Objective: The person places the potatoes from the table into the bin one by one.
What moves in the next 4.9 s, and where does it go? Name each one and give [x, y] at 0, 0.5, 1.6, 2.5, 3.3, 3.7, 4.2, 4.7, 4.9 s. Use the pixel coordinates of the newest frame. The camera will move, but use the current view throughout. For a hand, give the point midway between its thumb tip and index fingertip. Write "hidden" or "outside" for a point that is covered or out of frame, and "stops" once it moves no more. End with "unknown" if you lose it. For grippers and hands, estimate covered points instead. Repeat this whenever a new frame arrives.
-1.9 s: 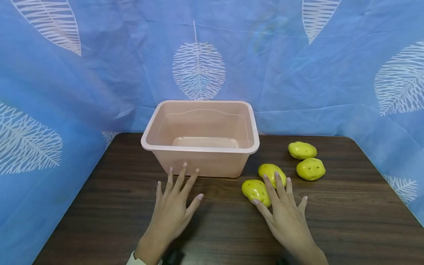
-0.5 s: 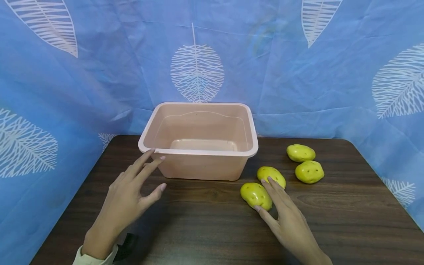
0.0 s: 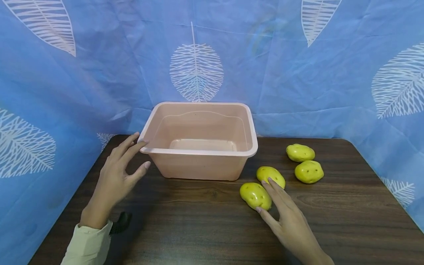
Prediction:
yellow potato: [255, 196] [255, 196] [255, 196] [252, 195] [250, 197] [248, 197] [246, 196] stops
left hand: [153, 154] [154, 146] stops
right hand: [264, 194] [260, 196] [251, 194] [252, 194] [248, 197] [246, 197] [244, 195] stops

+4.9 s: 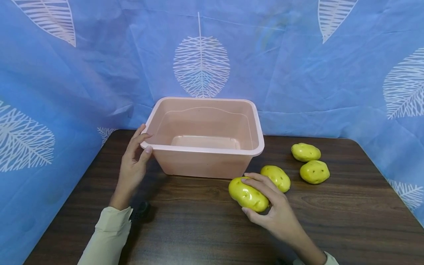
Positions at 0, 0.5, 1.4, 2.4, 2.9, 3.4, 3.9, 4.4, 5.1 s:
yellow potato: [248, 194] [250, 187] [251, 166] [241, 134] [233, 120] [225, 111] [215, 99] [207, 95] [195, 98]
right hand: [247, 195] [249, 190] [250, 168] [240, 135] [231, 120] [223, 109] [213, 97] [206, 93] [194, 96]

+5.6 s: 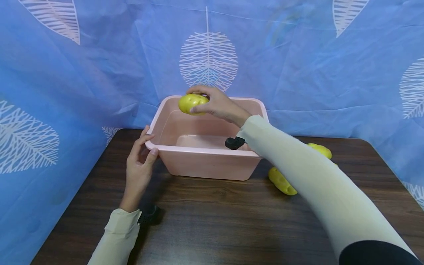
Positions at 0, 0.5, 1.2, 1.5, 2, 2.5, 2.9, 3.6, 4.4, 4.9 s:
yellow potato: [194, 104] [188, 110] [190, 118] [191, 120] [194, 122] [193, 127] [200, 146] hidden hidden hidden
right hand: [193, 102] [187, 108] [189, 114] [190, 117] [192, 117] [195, 121] [199, 120] [192, 120] [190, 115] [195, 110]

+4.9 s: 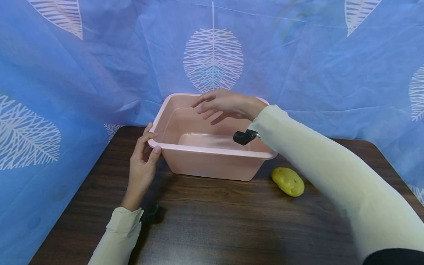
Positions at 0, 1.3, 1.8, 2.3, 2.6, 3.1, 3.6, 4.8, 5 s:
right hand: [199, 109] [235, 107] [259, 116] [278, 125] [290, 131] [306, 143] [299, 154] [289, 170] [287, 174]

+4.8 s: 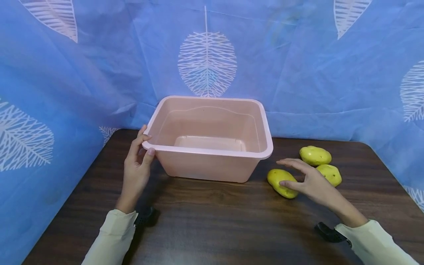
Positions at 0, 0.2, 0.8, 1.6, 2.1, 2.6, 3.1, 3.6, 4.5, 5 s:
yellow potato: [283, 183] [283, 183] [283, 182] [282, 181] [282, 181] [283, 181] [283, 181] [284, 180] [290, 176] [295, 174]
right hand: [283, 172] [281, 176] [279, 180] [280, 181] [279, 180] [279, 179] [279, 180] [281, 179] [288, 176] [292, 173]

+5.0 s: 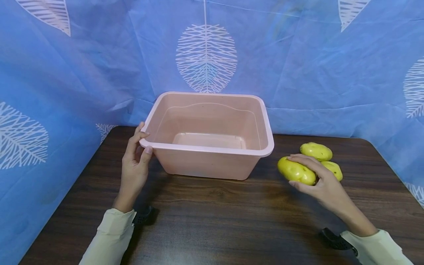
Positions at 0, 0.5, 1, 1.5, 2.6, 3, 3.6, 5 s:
yellow potato: [297, 172] [300, 169] [304, 167] [306, 163] [307, 151] [305, 146] [300, 135] [284, 111]
right hand: [293, 170] [297, 167] [302, 165] [305, 161] [307, 148] [305, 143] [300, 132] [282, 106]

